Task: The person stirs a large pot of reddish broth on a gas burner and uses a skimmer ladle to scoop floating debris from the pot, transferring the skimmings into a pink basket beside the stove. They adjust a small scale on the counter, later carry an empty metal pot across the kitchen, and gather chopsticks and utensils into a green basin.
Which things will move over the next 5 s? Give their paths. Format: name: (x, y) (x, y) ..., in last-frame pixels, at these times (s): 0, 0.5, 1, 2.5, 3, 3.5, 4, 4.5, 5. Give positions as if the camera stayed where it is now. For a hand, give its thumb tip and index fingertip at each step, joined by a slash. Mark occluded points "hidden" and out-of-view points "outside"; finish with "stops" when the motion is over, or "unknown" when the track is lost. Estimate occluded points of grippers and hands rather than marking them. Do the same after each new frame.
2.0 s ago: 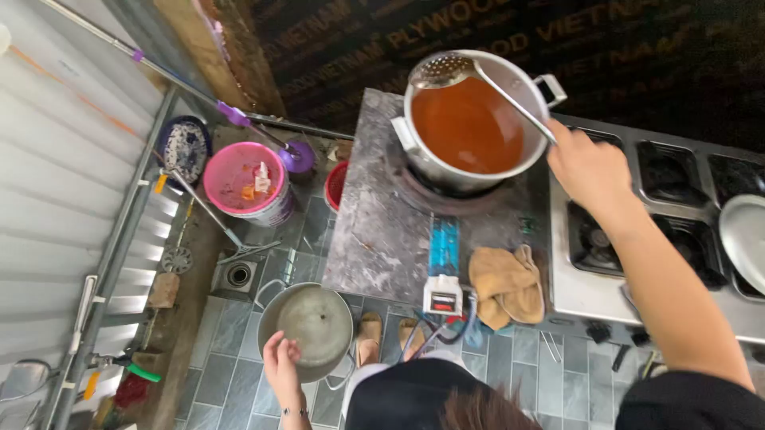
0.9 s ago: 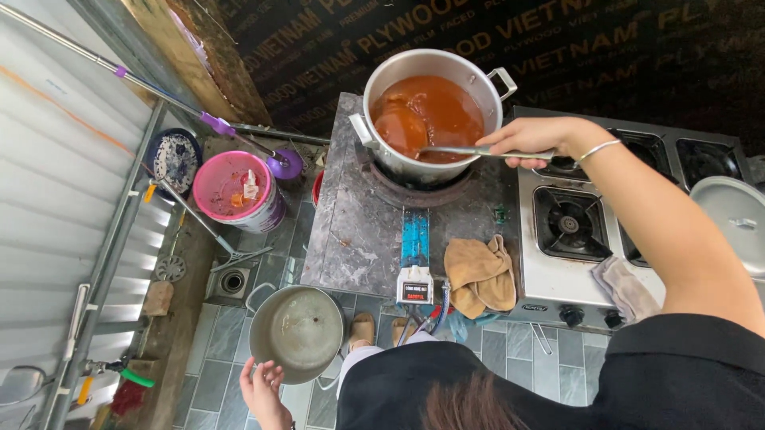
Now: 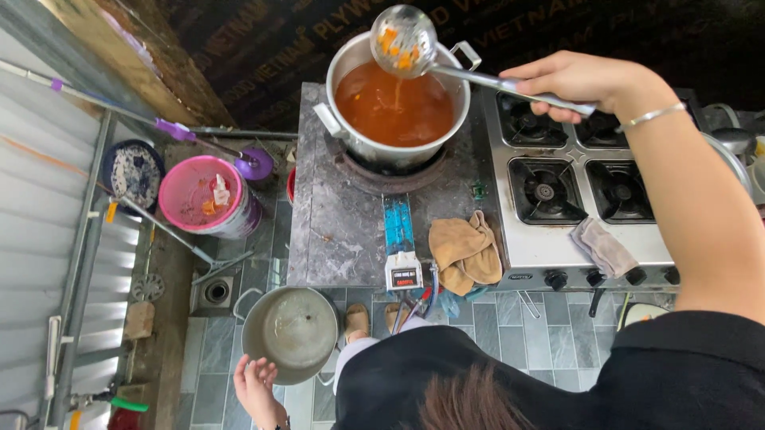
metal skimmer ladle: (464, 75) (472, 126) (445, 121) (222, 205) (229, 185) (423, 63) (453, 97) (425, 140) (427, 113)
left hand: (251, 366)/(247, 357) (256, 363)/(252, 355) (269, 353)/(265, 344) unknown
right hand: (521, 90)/(502, 77) (517, 161)/(503, 144) (498, 161)/(481, 139) (245, 231)/(253, 227) (298, 247)/(293, 236) (496, 126)/(468, 94) (483, 115)/(481, 107) (452, 144)/(445, 151) (473, 116)/(453, 114)

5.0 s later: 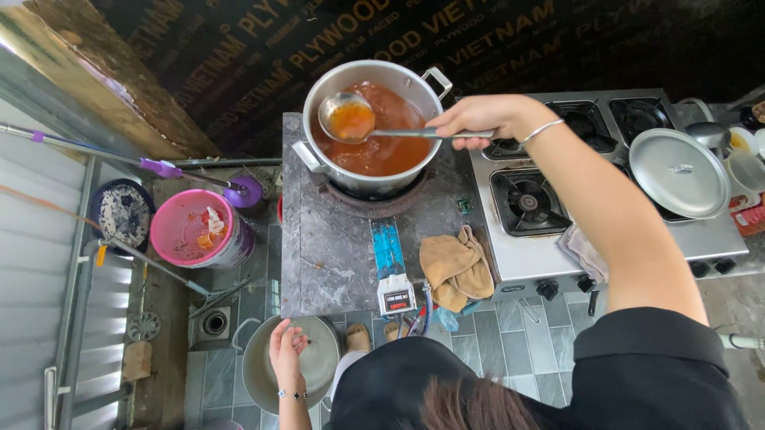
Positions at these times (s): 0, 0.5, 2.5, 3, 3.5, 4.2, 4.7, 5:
metal skimmer ladle: (399, 134) (419, 110) (201, 228) (206, 237) (203, 222) (377, 114) (405, 115) (401, 147)
left hand: (289, 331)/(289, 321) (285, 338)/(284, 328) (266, 380)/(266, 373) unknown
right hand: (442, 134)/(424, 132) (479, 124)/(459, 109) (226, 242)/(223, 235) (233, 254)/(227, 245) (224, 250)/(222, 242) (441, 184)/(437, 161) (451, 154)/(428, 128) (426, 160)/(412, 142)

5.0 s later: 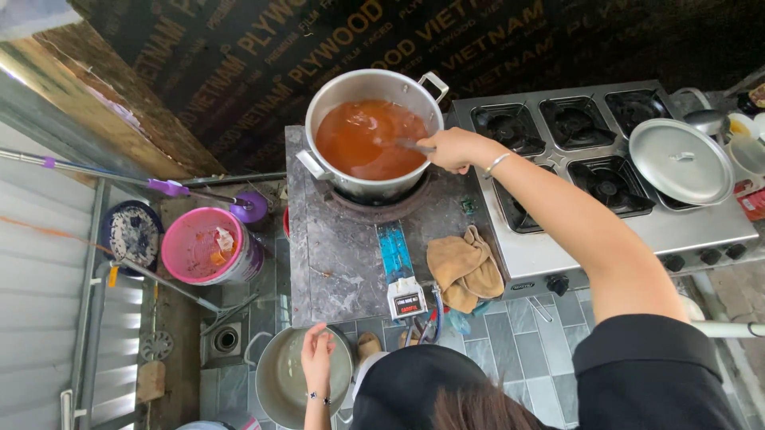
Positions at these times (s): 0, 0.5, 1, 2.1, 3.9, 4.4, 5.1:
metal skimmer ladle: (409, 146) (394, 156) (420, 113) (341, 153) (187, 221) (371, 97) (411, 119)
left hand: (324, 335)/(325, 325) (311, 334)/(311, 325) (324, 331)/(324, 322) (310, 355)/(310, 346) (299, 392)/(295, 386) (309, 340)/(308, 331) (304, 364)/(301, 354)
right hand: (434, 157)/(419, 140) (436, 153)/(418, 147) (467, 122)/(448, 107) (401, 206)/(391, 178) (242, 248)/(237, 270) (459, 127)/(449, 107) (454, 131)/(439, 115)

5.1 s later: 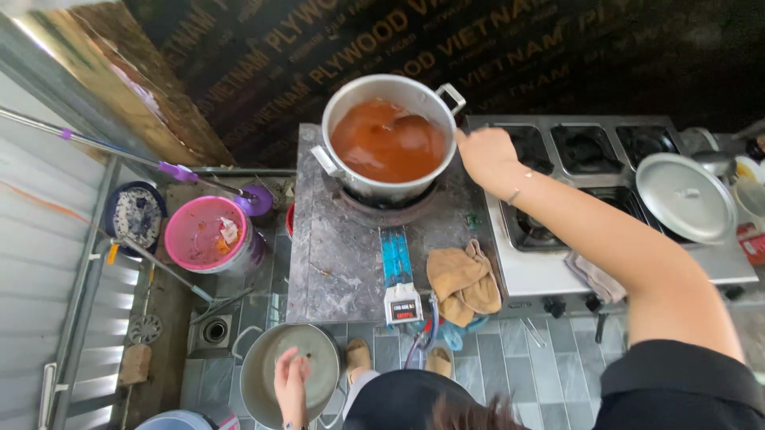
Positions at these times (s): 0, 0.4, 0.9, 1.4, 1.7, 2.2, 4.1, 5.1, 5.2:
metal skimmer ladle: (430, 127) (416, 170) (412, 146) (431, 118) (435, 124) (418, 177) (181, 233) (434, 100) (427, 103)
left hand: (297, 356)/(295, 347) (303, 355)/(302, 346) (306, 352)/(304, 343) (312, 355)/(310, 345) (309, 356)/(308, 346) (298, 351)/(299, 342) (297, 392)/(293, 389) (311, 322)/(312, 314) (311, 324)/(312, 315)
right hand: (471, 142)/(457, 126) (452, 170)/(435, 167) (457, 143)/(443, 145) (477, 123)/(462, 119) (482, 139)/(467, 131) (457, 228)/(450, 207) (204, 261)/(205, 268) (484, 153)/(472, 123) (475, 147)/(463, 123)

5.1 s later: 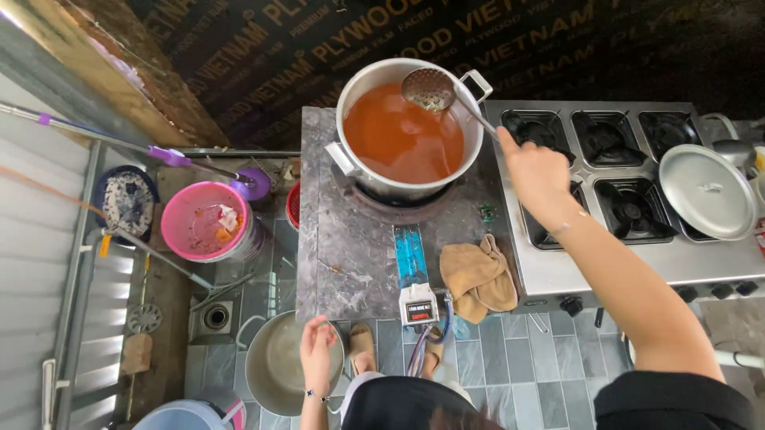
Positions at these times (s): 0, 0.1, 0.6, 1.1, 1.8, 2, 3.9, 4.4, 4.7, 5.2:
metal skimmer ladle: (461, 102) (452, 104) (423, 149) (445, 171) (466, 128) (454, 154) (250, 220) (251, 230) (216, 226) (350, 147)
left hand: (324, 328)/(325, 319) (325, 331)/(325, 321) (330, 341)/(330, 331) (337, 336)/(337, 326) (329, 354)/(327, 344) (331, 359)/(329, 348) unknown
right hand: (514, 161)/(503, 128) (504, 153)/(492, 127) (463, 170)/(443, 147) (505, 183)/(483, 170) (540, 155)/(519, 134) (522, 189)/(504, 166) (274, 247)/(275, 240) (275, 259)/(273, 248) (221, 258)/(225, 262) (439, 202)/(427, 174)

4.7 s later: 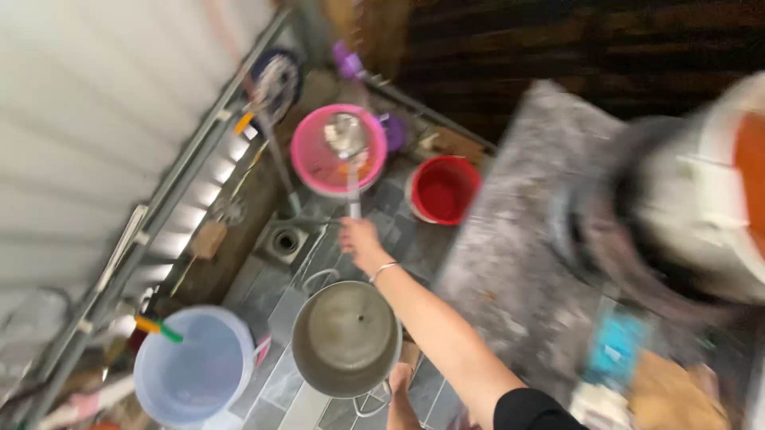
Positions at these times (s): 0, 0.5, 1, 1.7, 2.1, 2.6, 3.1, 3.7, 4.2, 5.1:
metal skimmer ladle: (353, 174) outside outside outside outside outside outside outside stops
right hand: (346, 217)/(346, 223) outside outside outside outside outside outside outside outside outside

